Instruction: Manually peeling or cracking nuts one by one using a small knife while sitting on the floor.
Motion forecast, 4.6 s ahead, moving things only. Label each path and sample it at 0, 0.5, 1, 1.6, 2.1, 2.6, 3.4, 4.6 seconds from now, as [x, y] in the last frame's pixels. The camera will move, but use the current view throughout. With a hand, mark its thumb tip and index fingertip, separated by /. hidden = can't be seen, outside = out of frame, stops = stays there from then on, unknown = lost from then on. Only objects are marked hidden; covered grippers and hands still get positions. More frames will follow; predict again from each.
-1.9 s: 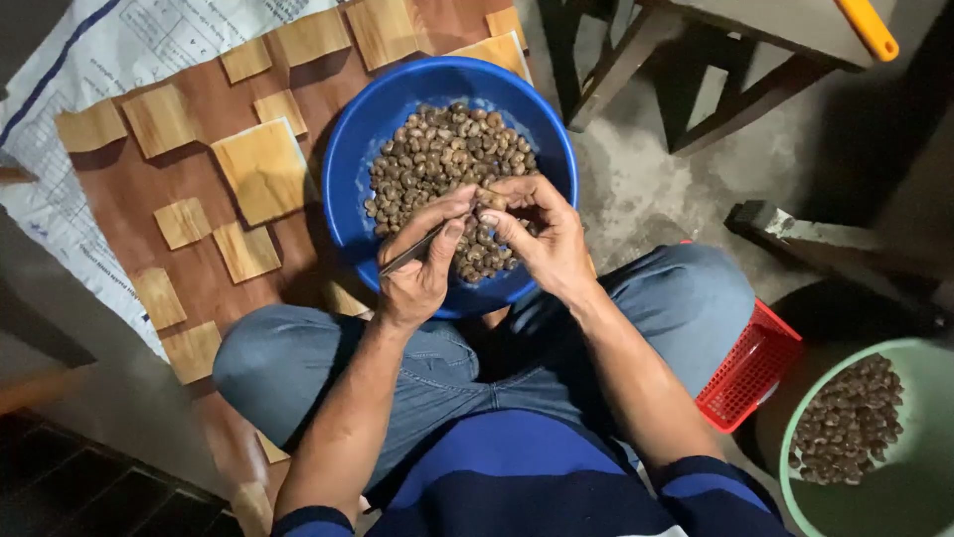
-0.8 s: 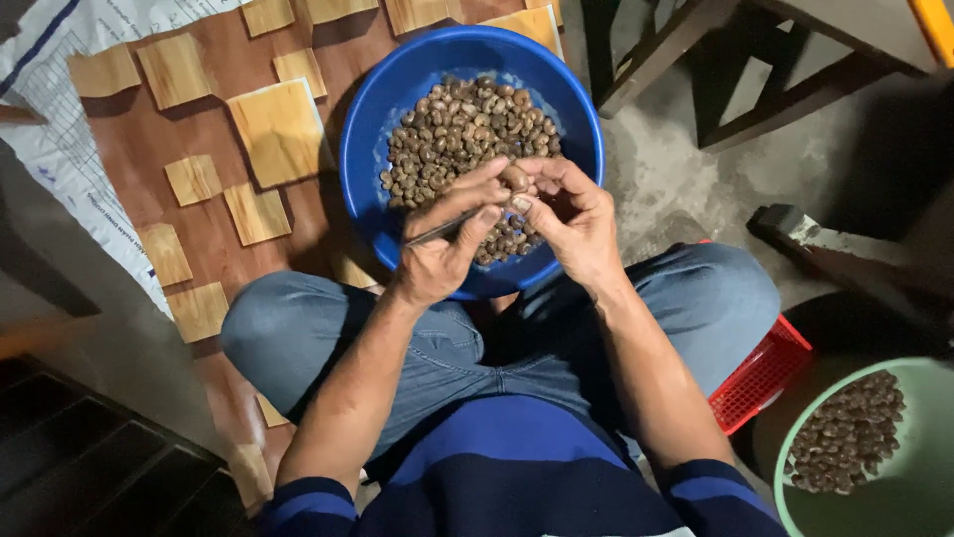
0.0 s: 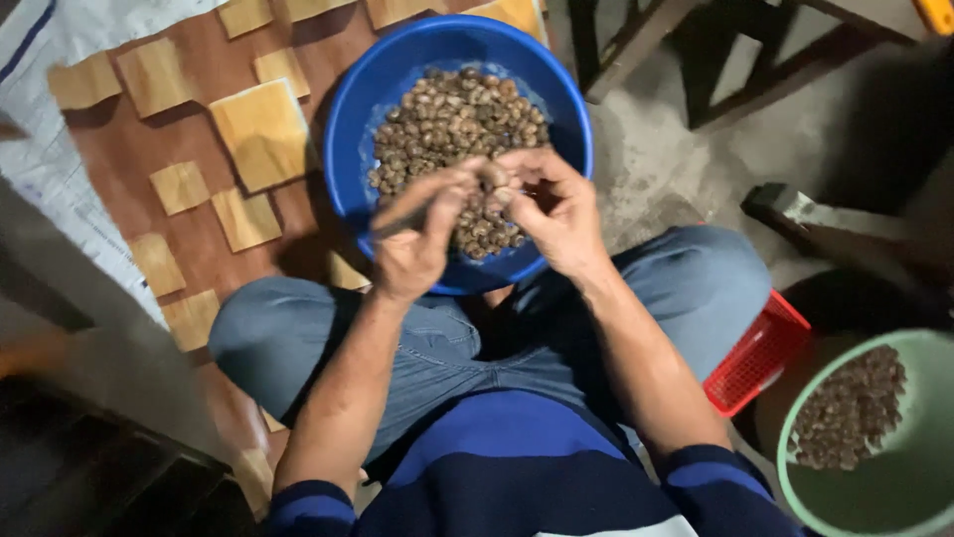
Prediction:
small dark metal knife: [413, 215] [370, 183] [381, 175] [349, 167] [342, 165] [416, 219] stops
brown cashew nut: [493, 176] [842, 203] hidden hidden hidden hidden hidden hidden
brown cashew nut: hidden hidden hidden hidden hidden [502, 164] [495, 180] [490, 185]
left hand: [458, 193]/[470, 181] [383, 165]/[394, 149] [415, 164]/[411, 137] [377, 154]/[377, 129] [364, 148]/[377, 131] [463, 204]/[480, 189] stops
right hand: [499, 193]/[501, 162] [837, 218]/[859, 199] [749, 298]/[747, 300] [501, 191]/[513, 189] [467, 182]/[473, 165] [500, 186]/[511, 149] [497, 201]/[504, 175] [497, 203]/[500, 175]

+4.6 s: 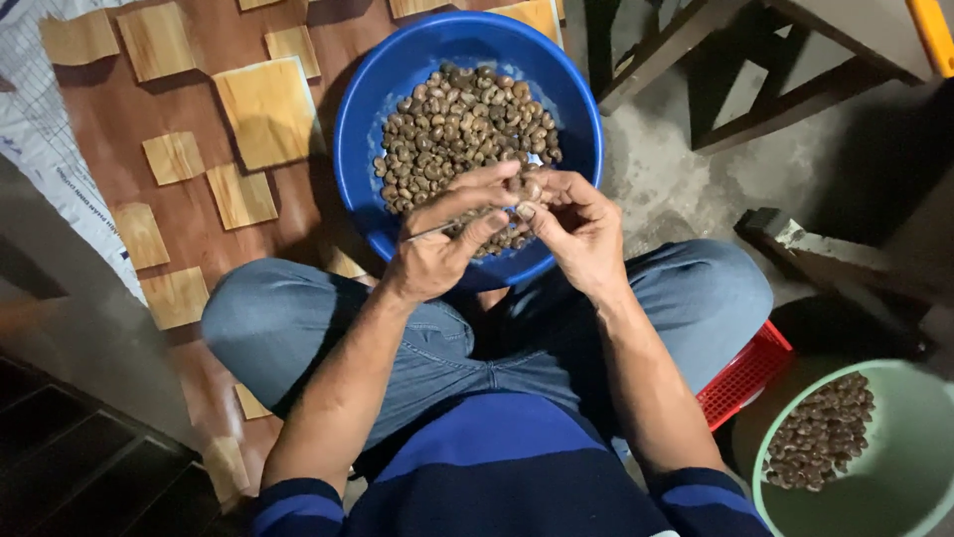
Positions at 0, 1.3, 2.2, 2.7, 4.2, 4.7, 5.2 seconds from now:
small dark metal knife: [450, 224] [446, 216] [461, 224] [444, 207] [400, 184] [419, 195] [445, 211]
brown cashew nut: [525, 189] [525, 183] [529, 186] [851, 237] hidden hidden hidden
brown cashew nut: hidden hidden hidden hidden hidden [506, 140] [521, 174]
left hand: [503, 212]/[515, 195] [492, 200]/[504, 188] [509, 211]/[521, 194] [474, 199]/[477, 173] [429, 168]/[443, 145] [449, 178]/[465, 153] [488, 198]/[504, 182]
right hand: [525, 208]/[529, 179] [532, 204]/[535, 164] [524, 205]/[536, 177] [843, 250]/[876, 239] [508, 207]/[497, 187] [518, 135]/[501, 133] [509, 195]/[515, 153]

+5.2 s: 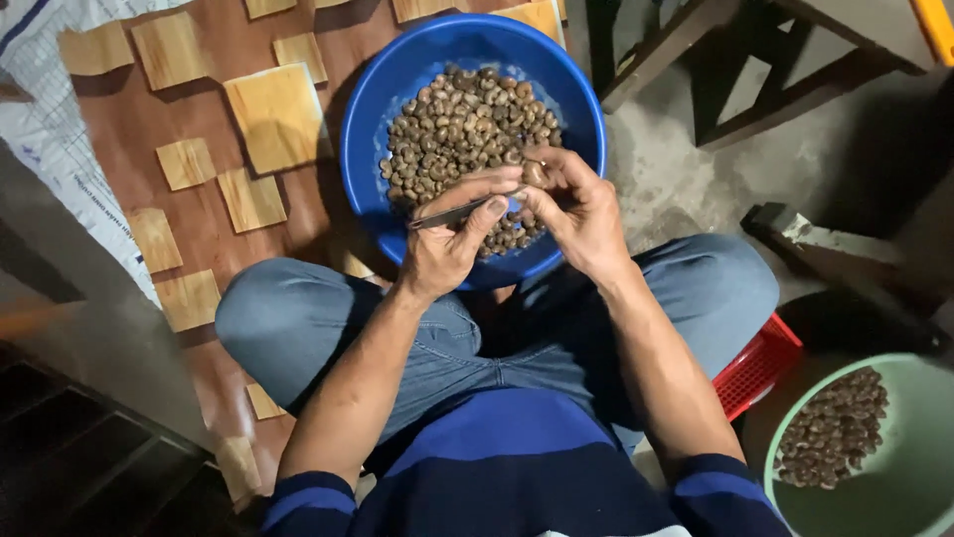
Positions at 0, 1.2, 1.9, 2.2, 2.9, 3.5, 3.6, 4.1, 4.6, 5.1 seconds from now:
right hand: [521, 195]/[528, 154] [535, 186]/[544, 157] [530, 194]/[538, 156] [522, 198]/[535, 164] [521, 201]/[541, 171] [527, 199]/[544, 177] [532, 195]/[547, 178] [533, 194]/[545, 177] [522, 196]/[535, 161] [529, 188]/[536, 166]

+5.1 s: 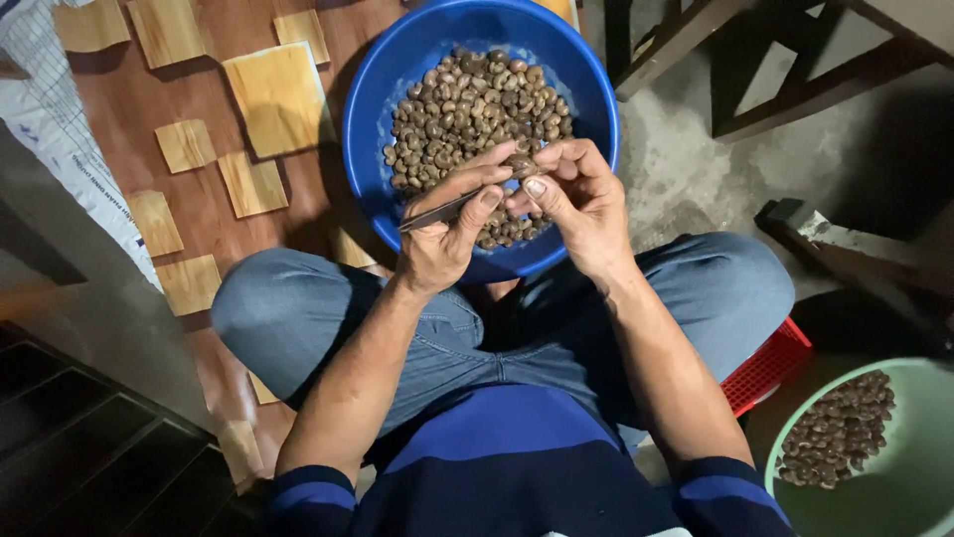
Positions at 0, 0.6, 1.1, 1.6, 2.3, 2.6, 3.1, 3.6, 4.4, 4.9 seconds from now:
small dark metal knife: [450, 207] [454, 212] [449, 208] [432, 190] [454, 184] [429, 179] [400, 172] [420, 177] [483, 210] [479, 200]
brown cashew nut: [522, 167] [526, 171] [532, 177] [941, 213] hidden hidden hidden hidden hidden hidden
left hand: [493, 189]/[510, 168] [502, 195]/[514, 176] [499, 191]/[509, 174] [474, 171]/[481, 150] [493, 174]/[497, 152] [468, 167]/[471, 143] [433, 152]/[445, 135] [457, 156]/[470, 142] [516, 203]/[531, 193] [514, 197]/[526, 193]
right hand: [534, 182]/[542, 158] [531, 190]/[534, 151] [530, 199]/[539, 160] [944, 232]/outside [800, 267]/[798, 265] [704, 70]/[713, 38] [517, 215]/[507, 190] [510, 211]/[504, 202] [557, 190]/[563, 163] [544, 194]/[550, 172]

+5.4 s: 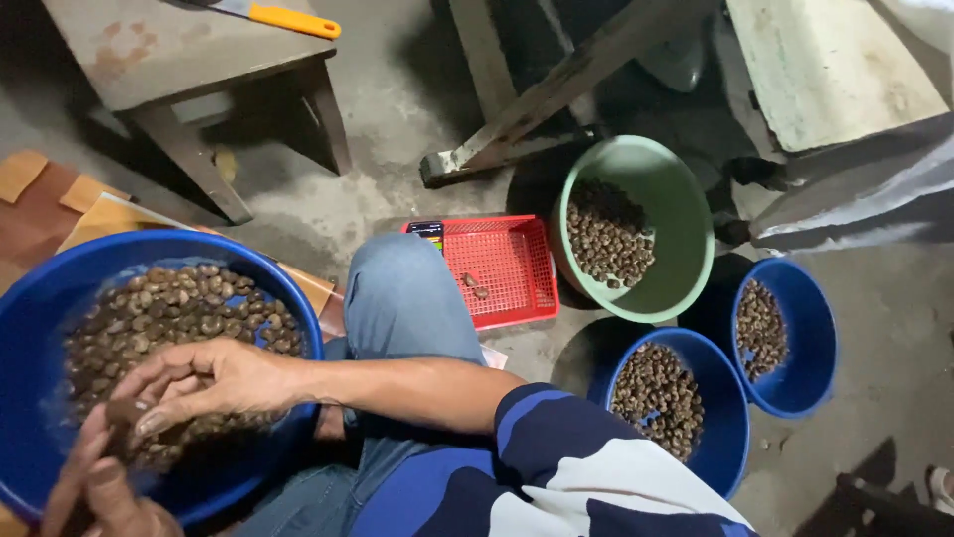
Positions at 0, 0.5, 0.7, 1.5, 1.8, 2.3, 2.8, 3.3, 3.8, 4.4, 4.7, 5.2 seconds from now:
small dark metal knife: [116, 455] [92, 486] [85, 497] [86, 497] [77, 499] [80, 500] outside [54, 496] [48, 496] outside outside [45, 495]
brown cashew nut: [125, 416] [145, 395] [144, 388] [130, 389] [126, 392] [132, 388] [243, 271] hidden hidden hidden hidden hidden
left hand: [106, 465]/[101, 437] [124, 429]/[123, 413] [112, 436]/[110, 417] [107, 440]/[99, 419] [100, 444]/[94, 419] [103, 448]/[98, 422] [69, 481]/[55, 460] [81, 455]/[66, 431] [80, 455]/[63, 429] [6, 479]/[6, 446] [12, 479]/[18, 445] [61, 453]/[63, 418]
right hand: [167, 416]/[125, 395] [185, 400]/[158, 369] [186, 393]/[164, 364] [165, 375]/[138, 357] [163, 388]/[137, 359] [176, 367]/[156, 373] [263, 275]/[237, 251] [497, 253]/[496, 257] [441, 178]/[439, 168] [245, 337]/[235, 330] [281, 345]/[279, 343] [286, 354]/[284, 353]

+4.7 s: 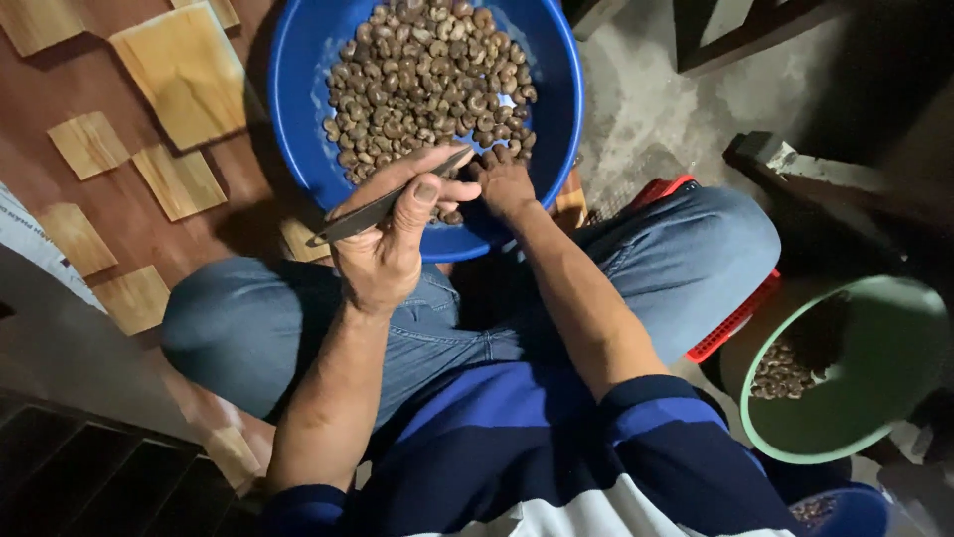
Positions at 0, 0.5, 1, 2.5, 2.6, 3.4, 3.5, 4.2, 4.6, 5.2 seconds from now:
small dark metal knife: [388, 204] [420, 211] [426, 221] [506, 377] [535, 374] [540, 343] [537, 346] [533, 329] stops
brown cashew nut: hidden hidden hidden [617, 306] [643, 296] [636, 272] [630, 274] [625, 259] [616, 243] [605, 250]
left hand: [424, 180]/[441, 153] [456, 189]/[475, 159] [464, 202]/[484, 177] [588, 354]/[603, 337] [610, 353]/[625, 329] [610, 341]/[626, 312] [595, 339]/[617, 314] [598, 320]/[613, 294] [598, 319]/[617, 292] [570, 308]/[576, 276]
right hand: [487, 181]/[484, 176] [474, 186]/[469, 181] [477, 188]/[478, 188] [603, 299]/[613, 259] [613, 300]/[631, 259] [638, 269]/[632, 230] [636, 271]/[617, 232] [647, 248]/[615, 213] [630, 240]/[609, 204] [619, 260]/[592, 223]

